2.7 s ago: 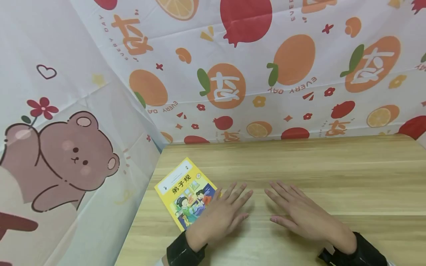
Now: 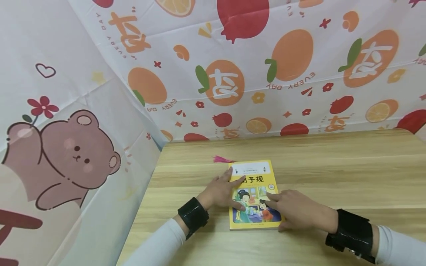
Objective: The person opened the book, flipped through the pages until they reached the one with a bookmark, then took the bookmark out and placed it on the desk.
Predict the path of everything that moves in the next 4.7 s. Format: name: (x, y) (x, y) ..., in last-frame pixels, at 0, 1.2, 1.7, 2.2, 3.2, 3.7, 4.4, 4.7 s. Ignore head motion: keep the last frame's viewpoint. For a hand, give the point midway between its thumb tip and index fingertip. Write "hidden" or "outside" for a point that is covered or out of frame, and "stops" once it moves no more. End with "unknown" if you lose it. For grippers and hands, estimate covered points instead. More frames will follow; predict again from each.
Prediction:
yellow illustrated children's book: (254, 194) (260, 202) (259, 191) (258, 203) (245, 202) (245, 203) (244, 198) (242, 191)
left hand: (234, 193) (240, 201) (252, 207) (224, 206) (218, 212) (222, 213) (242, 219) (243, 213)
right hand: (261, 218) (268, 231) (250, 217) (260, 223) (267, 226) (268, 227) (262, 210) (251, 210)

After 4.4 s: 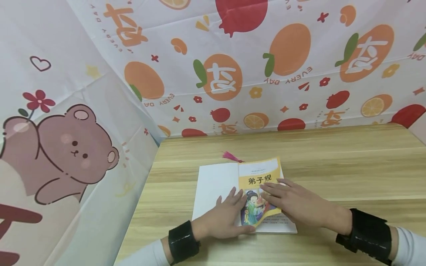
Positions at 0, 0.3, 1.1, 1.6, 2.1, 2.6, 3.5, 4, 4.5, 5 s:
left hand: (240, 212) (241, 207) (219, 215) (220, 214) (224, 215) (234, 216) (233, 204) (214, 199) (222, 216) (227, 214)
right hand: (259, 204) (249, 204) (266, 223) (266, 222) (267, 222) (268, 217) (257, 201) (263, 221) (265, 224) (266, 224)

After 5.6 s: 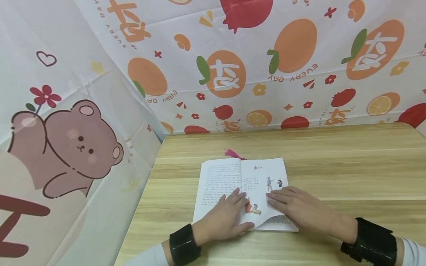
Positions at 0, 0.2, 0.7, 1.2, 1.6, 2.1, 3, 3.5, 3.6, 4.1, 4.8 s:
yellow illustrated children's book: (242, 188) (242, 185) (250, 192) (243, 192) (243, 192) (243, 192) (248, 192) (243, 194) (243, 194) (243, 192) (243, 189)
left hand: (240, 213) (245, 210) (230, 198) (231, 212) (231, 213) (231, 213) (232, 198) (221, 210) (223, 212) (230, 213) (233, 215)
right hand: (265, 208) (258, 203) (259, 208) (266, 222) (267, 223) (268, 217) (252, 210) (270, 221) stops

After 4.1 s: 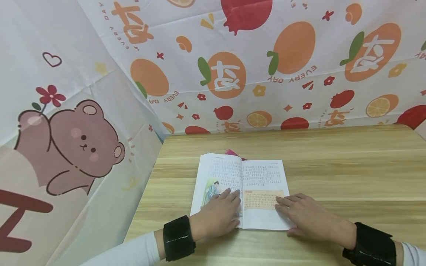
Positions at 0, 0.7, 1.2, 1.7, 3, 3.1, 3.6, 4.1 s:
left hand: (230, 212) (233, 214) (242, 212) (235, 201) (232, 213) (234, 214) (246, 208) (236, 203)
right hand: (271, 222) (272, 221) (257, 209) (261, 207) (270, 223) (271, 222) (258, 208) (262, 205)

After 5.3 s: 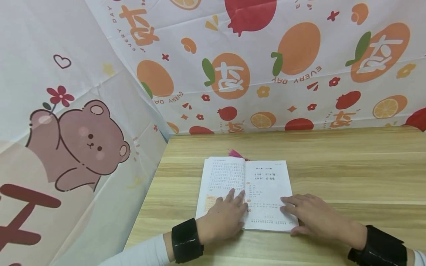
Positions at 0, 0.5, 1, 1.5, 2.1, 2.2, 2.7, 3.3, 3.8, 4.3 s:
left hand: (235, 216) (245, 217) (243, 202) (233, 213) (236, 217) (236, 217) (236, 217) (247, 216) (238, 197) (235, 215)
right hand: (274, 223) (270, 209) (264, 198) (272, 222) (273, 222) (273, 222) (273, 221) (270, 207) (265, 199) (270, 220)

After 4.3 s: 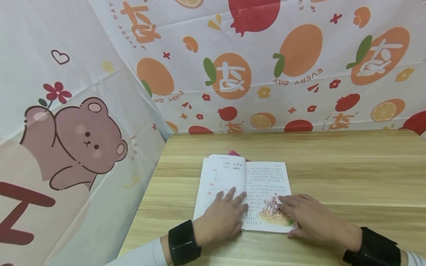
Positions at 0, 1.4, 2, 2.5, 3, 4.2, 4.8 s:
yellow illustrated children's book: (248, 192) (248, 189) (245, 183) (247, 192) (247, 193) (248, 189) (247, 187)
left hand: (235, 216) (243, 217) (243, 206) (229, 208) (232, 209) (242, 216) (240, 200)
right hand: (270, 221) (275, 202) (271, 199) (273, 218) (273, 219) (274, 217) (265, 197)

